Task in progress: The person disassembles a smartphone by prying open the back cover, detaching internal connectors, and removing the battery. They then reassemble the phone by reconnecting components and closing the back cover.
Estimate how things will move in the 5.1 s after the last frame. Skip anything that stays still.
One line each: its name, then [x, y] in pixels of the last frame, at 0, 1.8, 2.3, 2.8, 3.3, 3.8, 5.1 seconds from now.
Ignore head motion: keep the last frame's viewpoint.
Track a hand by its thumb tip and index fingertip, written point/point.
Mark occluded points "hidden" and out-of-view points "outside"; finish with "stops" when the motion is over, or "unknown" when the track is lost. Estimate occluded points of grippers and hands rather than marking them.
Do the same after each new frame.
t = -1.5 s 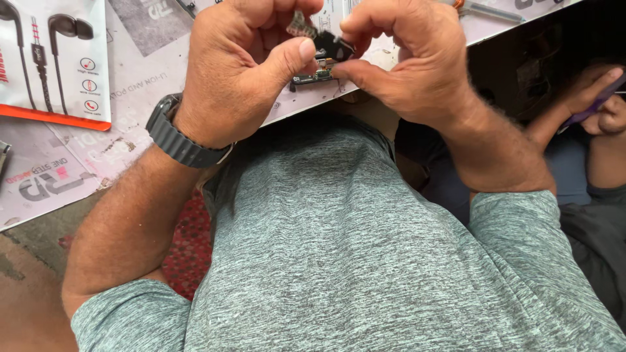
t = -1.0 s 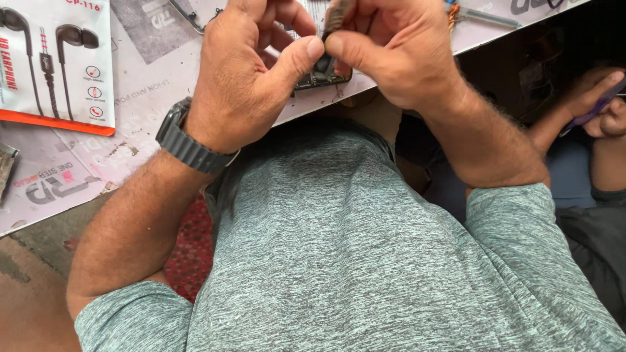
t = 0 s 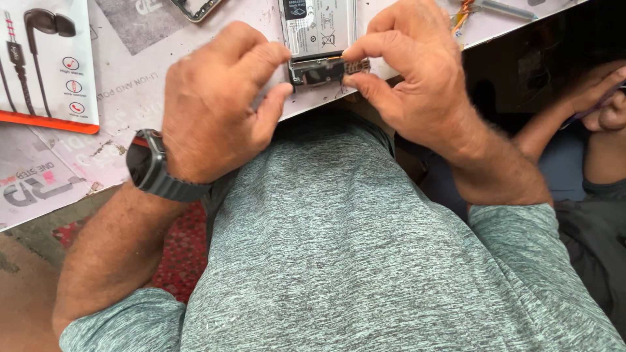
opened smartphone: [319, 20] [319, 20] [319, 20] [319, 20] [319, 20] [319, 20] [298, 4]
black phone rim frame: outside outside outside outside outside [335, 2] [296, 1]
left hand: [286, 89]/[282, 57] [144, 54]/[174, 33] outside outside outside outside [308, 101]/[291, 39]
right hand: [352, 76]/[360, 58] [308, 5]/outside unknown

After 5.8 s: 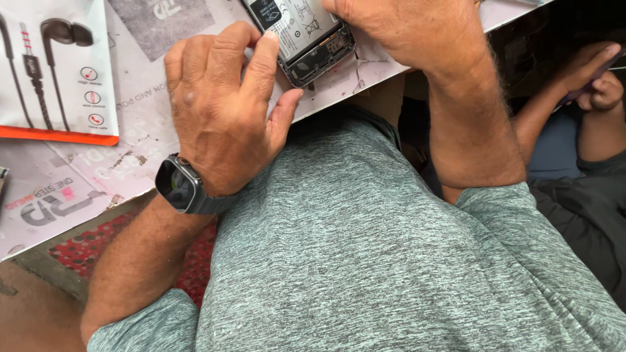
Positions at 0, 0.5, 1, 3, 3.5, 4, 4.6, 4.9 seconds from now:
left hand: [288, 98]/[268, 41] [291, 99]/[273, 40] [293, 100]/[274, 41] [297, 101]/[282, 50] [294, 100]/[277, 51] [304, 102]/[308, 58] [299, 96]/[298, 71] [297, 99]/[288, 59]

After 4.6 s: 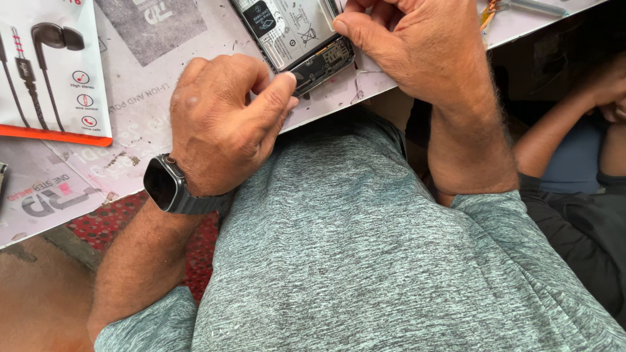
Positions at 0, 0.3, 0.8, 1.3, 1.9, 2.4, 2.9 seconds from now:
opened smartphone: [291, 25] [291, 26] [285, 25] [288, 22] [288, 23] [281, 21] [259, 24]
black phone rim frame: [290, 22] [289, 23] [283, 21] [286, 18] [287, 19] [279, 17] [250, 5]
left hand: [294, 101]/[291, 77] [292, 104]/[281, 65] [290, 106]/[278, 70] [291, 108]/[278, 69] [290, 107]/[277, 67] [285, 106]/[272, 68] [275, 98]/[222, 30]
right hand: [344, 23]/[355, 18] [344, 20]/[354, 18] [344, 30]/[350, 24] [325, 46]/[349, 12] [345, 1]/[343, 7] unknown

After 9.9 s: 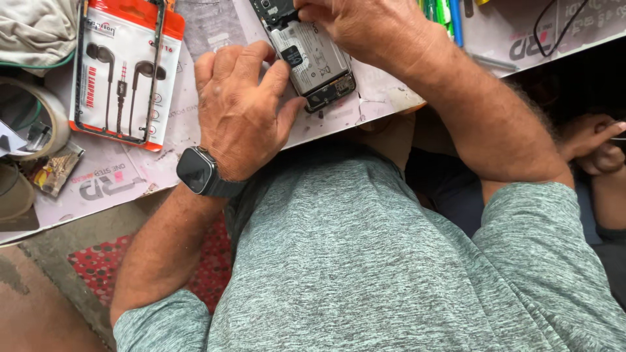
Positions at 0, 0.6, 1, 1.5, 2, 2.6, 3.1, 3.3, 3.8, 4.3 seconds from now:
opened smartphone: [305, 44] [289, 33] [275, 23] [268, 9] [274, 20] [280, 24] [290, 24] [289, 23] [282, 30] [281, 30]
left hand: [298, 103]/[284, 69] [296, 109]/[283, 61] [293, 106]/[282, 56] [287, 102]/[274, 50] [295, 109]/[271, 59] [278, 70]/[258, 26] [264, 15]/outside [266, 13]/outside [283, 28]/outside [263, 34]/[254, 22]
right hand: [305, 13]/[304, 6] [307, 12]/[306, 8] [298, 5]/[301, 1] [299, 4]/outside [299, 13]/outside [320, 67]/[319, 26] [311, 57]/[320, 41] [311, 57]/[321, 40] [315, 51]/[325, 34] outside

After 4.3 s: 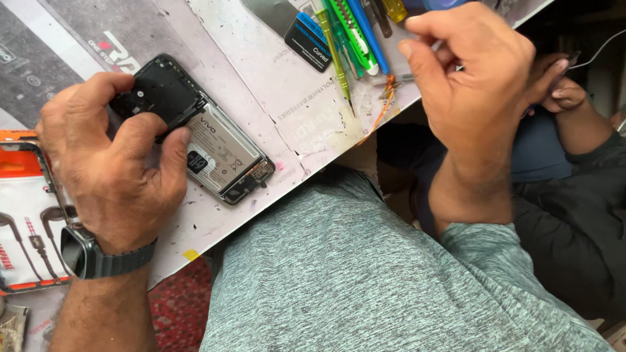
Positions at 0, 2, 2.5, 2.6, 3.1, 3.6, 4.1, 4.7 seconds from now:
opened smartphone: [194, 127] hidden [250, 122] [250, 122] [250, 122] [228, 140] [245, 165] [239, 161]
green utility knife: [354, 33] hidden hidden hidden [248, 109] [236, 80] [235, 95] [225, 95]

